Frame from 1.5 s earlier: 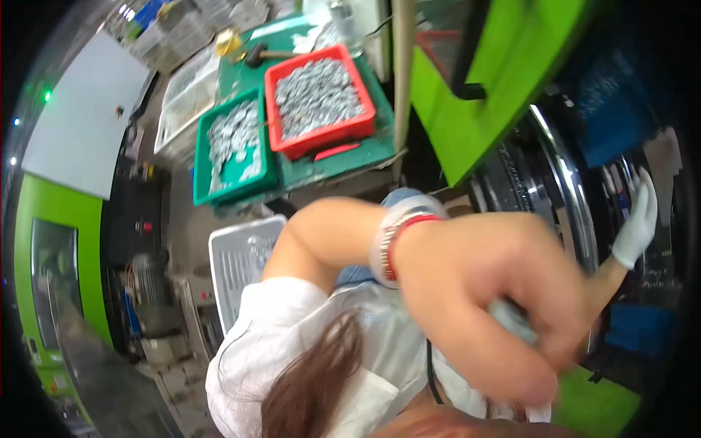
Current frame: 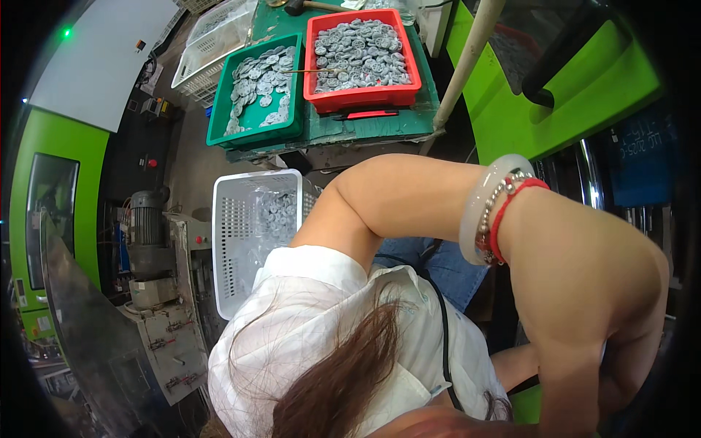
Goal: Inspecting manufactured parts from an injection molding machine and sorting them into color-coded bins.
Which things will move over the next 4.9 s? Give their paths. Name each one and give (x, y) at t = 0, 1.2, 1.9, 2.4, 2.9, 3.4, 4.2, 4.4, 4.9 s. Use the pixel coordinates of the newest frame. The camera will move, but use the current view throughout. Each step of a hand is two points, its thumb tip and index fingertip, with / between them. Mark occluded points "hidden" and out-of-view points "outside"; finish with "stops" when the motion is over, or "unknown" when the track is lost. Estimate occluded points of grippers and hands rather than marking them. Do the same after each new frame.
left hand: (579, 423)/(575, 381) (564, 429)/(560, 378) outside/(559, 383) outside/(553, 386) outside/(547, 374) outside/(540, 387) outside/(577, 381) outside/(582, 385) outside/(568, 386)
right hand: (606, 289)/(609, 278) (602, 291)/(605, 281) (600, 295)/(603, 285) (598, 293)/(602, 284) (597, 291)/(600, 282) (595, 290)/(598, 281) (593, 291)/(597, 283) stops

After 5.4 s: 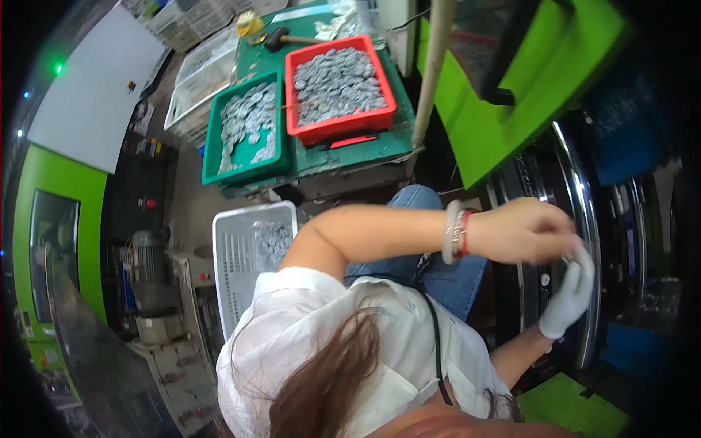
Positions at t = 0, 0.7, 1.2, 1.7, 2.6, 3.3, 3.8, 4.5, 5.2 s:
grey perforated plastic disc: hidden hidden (525, 227) (530, 229) (651, 198) (652, 173) (653, 172) (653, 167) hidden
left hand: (576, 248)/(553, 259) (511, 209)/(513, 225) (512, 232)/(524, 221) (516, 242)/(527, 224) (451, 199)/(450, 196) (436, 184)/(432, 187) (435, 186)/(431, 188) (438, 188)/(434, 189) (451, 192)/(451, 191)
right hand: (573, 263)/(578, 249) (498, 239)/(503, 230) (528, 231)/(529, 212) (528, 242)/(539, 213) (651, 198)/(655, 196) (653, 173)/(656, 169) (652, 171)/(657, 169) (653, 164)/(657, 165) (654, 190)/(654, 179)

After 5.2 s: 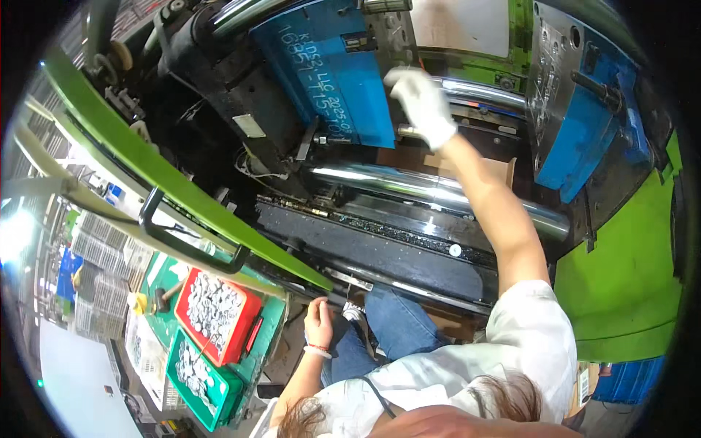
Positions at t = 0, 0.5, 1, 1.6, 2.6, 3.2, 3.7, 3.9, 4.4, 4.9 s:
grey perforated plastic disc: hidden (343, 311) (332, 281) (335, 274) (416, 48) (410, 37) (410, 38) (410, 37) stops
left hand: (325, 302)/(327, 300) (307, 289)/(333, 272) (325, 291)/(328, 279) (337, 291)/(326, 280) (320, 314)/(319, 313) stops
right hand: (401, 89)/(391, 83) (354, 314)/(362, 309) (344, 281)/(331, 266) (343, 289)/(329, 259) (413, 50)/(418, 41) (406, 44)/(409, 33) stops

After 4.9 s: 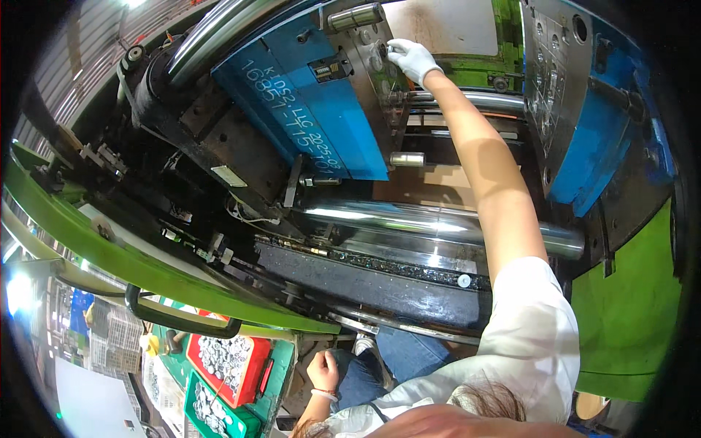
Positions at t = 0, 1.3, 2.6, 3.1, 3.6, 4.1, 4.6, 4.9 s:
grey perforated plastic disc: hidden hidden (325, 337) (332, 342) (394, 103) (394, 36) (384, 29) (381, 30)
left hand: (328, 353)/(330, 356) (331, 351)/(332, 353) (319, 346)/(321, 329) (320, 345)/(336, 334) (168, 345)/(154, 341) (152, 319)/(173, 302) (151, 324)/(172, 304) (152, 325)/(173, 307)
right hand: (386, 55)/(386, 45) (395, 63)/(389, 49) (329, 347)/(327, 332) (337, 355)/(322, 334) (396, 108)/(395, 85) (391, 36)/(392, 26) (381, 33)/(381, 23) (377, 32)/(379, 22)

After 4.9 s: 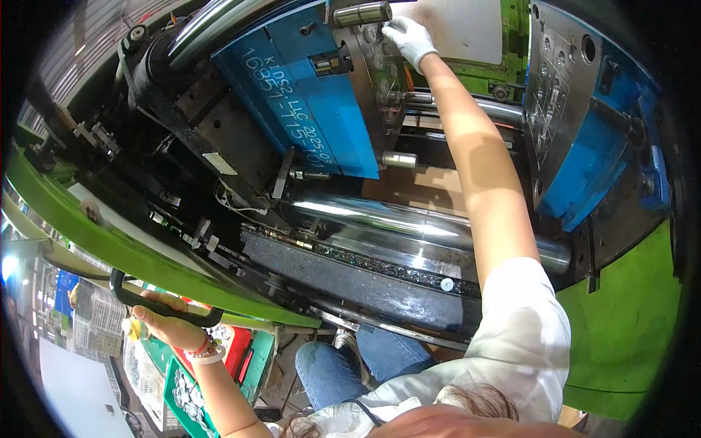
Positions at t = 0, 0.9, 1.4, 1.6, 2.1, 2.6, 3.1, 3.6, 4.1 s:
grey perforated plastic disc: hidden hidden hidden hidden hidden hidden hidden (282, 368) (305, 354)
left hand: (135, 310)/(156, 293) (134, 310)/(159, 293) (135, 304)/(157, 292) (141, 296)/(158, 282) (200, 350)/(193, 348) (224, 392)/(224, 396) (183, 406)/(184, 405) (271, 381)/(270, 365) (286, 371)/(296, 362)
right hand: (382, 30)/(385, 21) (378, 29)/(383, 22) (390, 37)/(382, 24) (397, 40)/(393, 27) (421, 228)/(410, 209) (417, 273)/(408, 258) (425, 284)/(415, 270) (290, 374)/(286, 358) (311, 354)/(310, 349)

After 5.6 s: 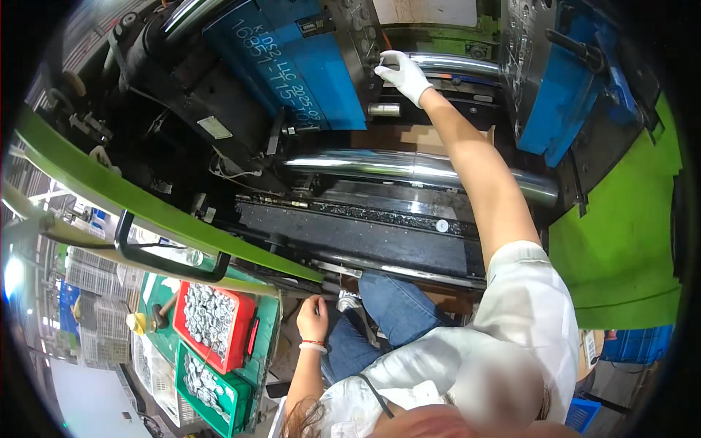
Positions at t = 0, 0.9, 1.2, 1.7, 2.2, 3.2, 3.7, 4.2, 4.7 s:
grey perforated plastic disc: hidden hidden hidden hidden hidden (315, 257) (329, 253) (399, 56) (384, 55)
left hand: (320, 300)/(319, 299) (319, 298)/(317, 296) (319, 298)/(318, 296) (320, 297)/(319, 296) (302, 290)/(325, 264) (314, 272)/(299, 249) (319, 263)/(325, 246) (160, 267)/(129, 276) (160, 258)/(151, 253)
right hand: (376, 70)/(380, 55) (374, 77)/(373, 64) (372, 74)/(372, 62) (374, 72)/(373, 65) (340, 201)/(331, 194) (331, 264)/(308, 240) (342, 265)/(315, 238) (393, 61)/(401, 48) (381, 59)/(383, 50)

